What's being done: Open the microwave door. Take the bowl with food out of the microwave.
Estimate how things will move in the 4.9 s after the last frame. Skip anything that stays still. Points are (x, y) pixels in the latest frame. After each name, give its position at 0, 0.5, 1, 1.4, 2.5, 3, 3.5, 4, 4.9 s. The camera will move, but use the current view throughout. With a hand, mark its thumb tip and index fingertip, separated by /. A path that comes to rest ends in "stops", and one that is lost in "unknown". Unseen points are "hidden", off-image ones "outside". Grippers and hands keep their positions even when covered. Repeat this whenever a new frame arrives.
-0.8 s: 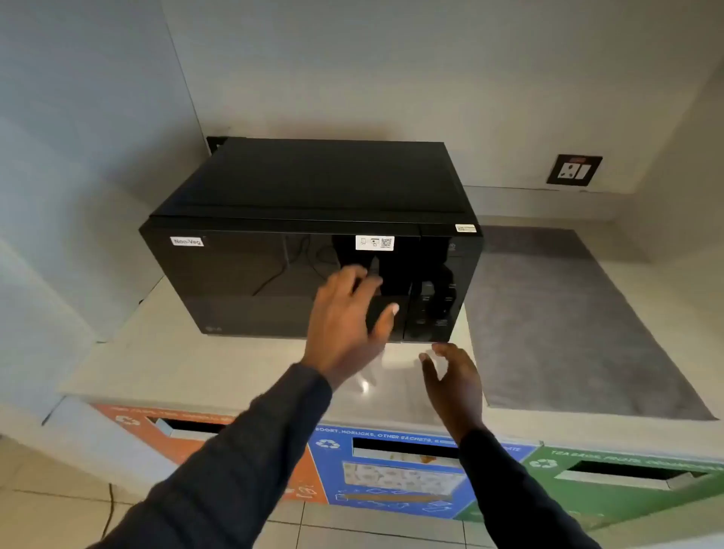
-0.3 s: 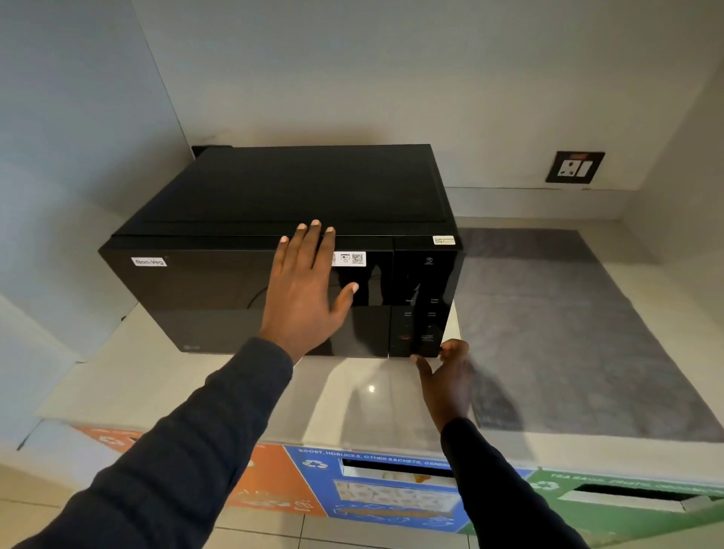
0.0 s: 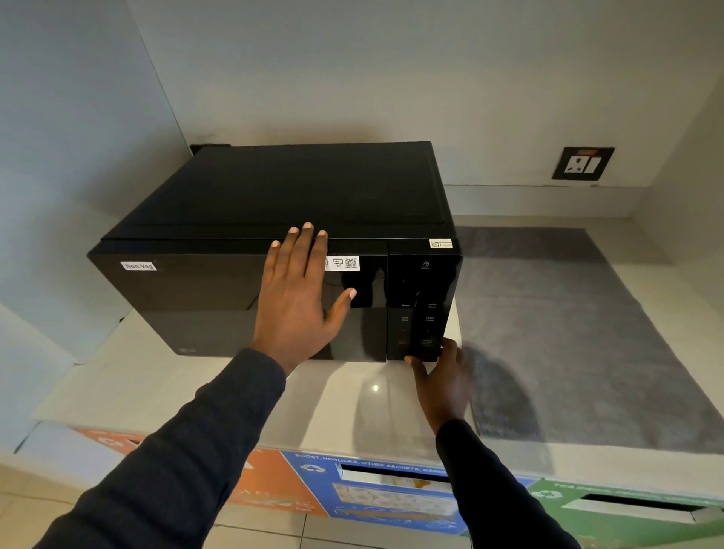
black microwave door: (256, 303) (248, 314) (224, 367) (183, 426) (71, 444) (58, 436) stops
left hand: (350, 284)/(318, 235) (348, 298)/(317, 247) (271, 326)/(272, 327) (130, 374)/(90, 357) outside (122, 468)/(84, 405) (242, 441)/(213, 394) (266, 351)/(230, 318) (292, 282)/(283, 277)
right hand: (409, 356)/(435, 344) (412, 356)/(431, 341) (369, 260)/(389, 221) (332, 284)/(352, 219) (345, 289)/(357, 225) (328, 331)/(343, 267) (307, 414)/(336, 359) (289, 345)/(321, 304) (291, 284)/(290, 279)

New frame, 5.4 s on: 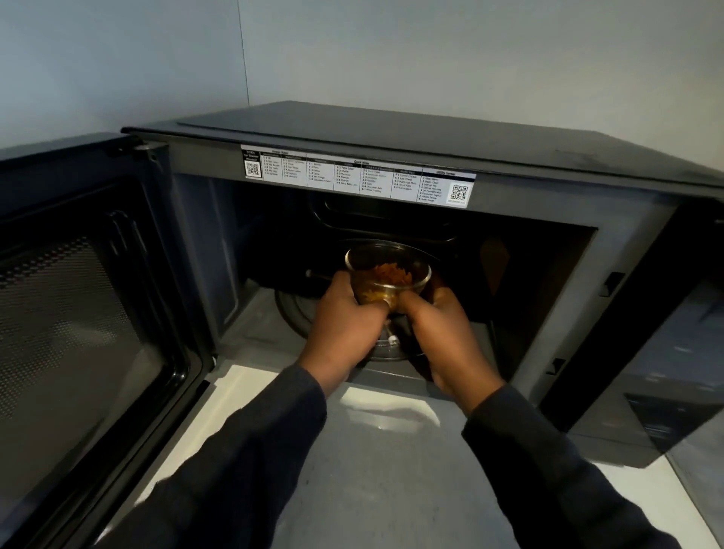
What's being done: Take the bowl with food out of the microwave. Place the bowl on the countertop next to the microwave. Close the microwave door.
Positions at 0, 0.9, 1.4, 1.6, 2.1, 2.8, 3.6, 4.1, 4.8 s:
black microwave door: (51, 362) (51, 362) (51, 362) (51, 362) (51, 362) (51, 362) (51, 362) (22, 495) (319, 415)
glass bowl of orange food: (388, 275) outside outside outside outside outside outside stops
left hand: (393, 298)/(382, 274) (569, 466)/(582, 498) outside outside outside outside outside/(447, 57) outside (362, 208)/(285, 224)
right hand: (393, 298)/(387, 283) outside/(708, 465) outside outside outside outside outside (695, 313)/outside (722, 311)/outside

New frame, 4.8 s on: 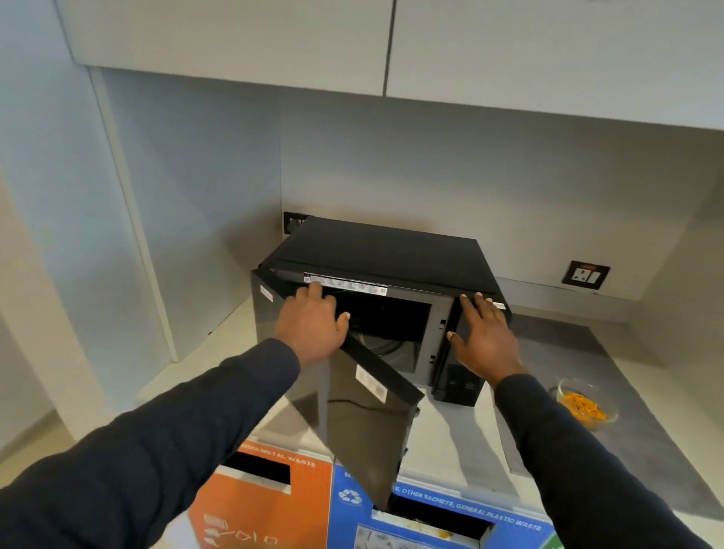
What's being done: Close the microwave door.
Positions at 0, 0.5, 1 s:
black microwave door: (328, 379) (346, 342) (351, 335)
left hand: (345, 310)/(325, 309) (420, 304)/(403, 276) (422, 299)/(405, 271)
right hand: (451, 333)/(467, 296) (470, 317)/(471, 295) (532, 344)/(514, 342)

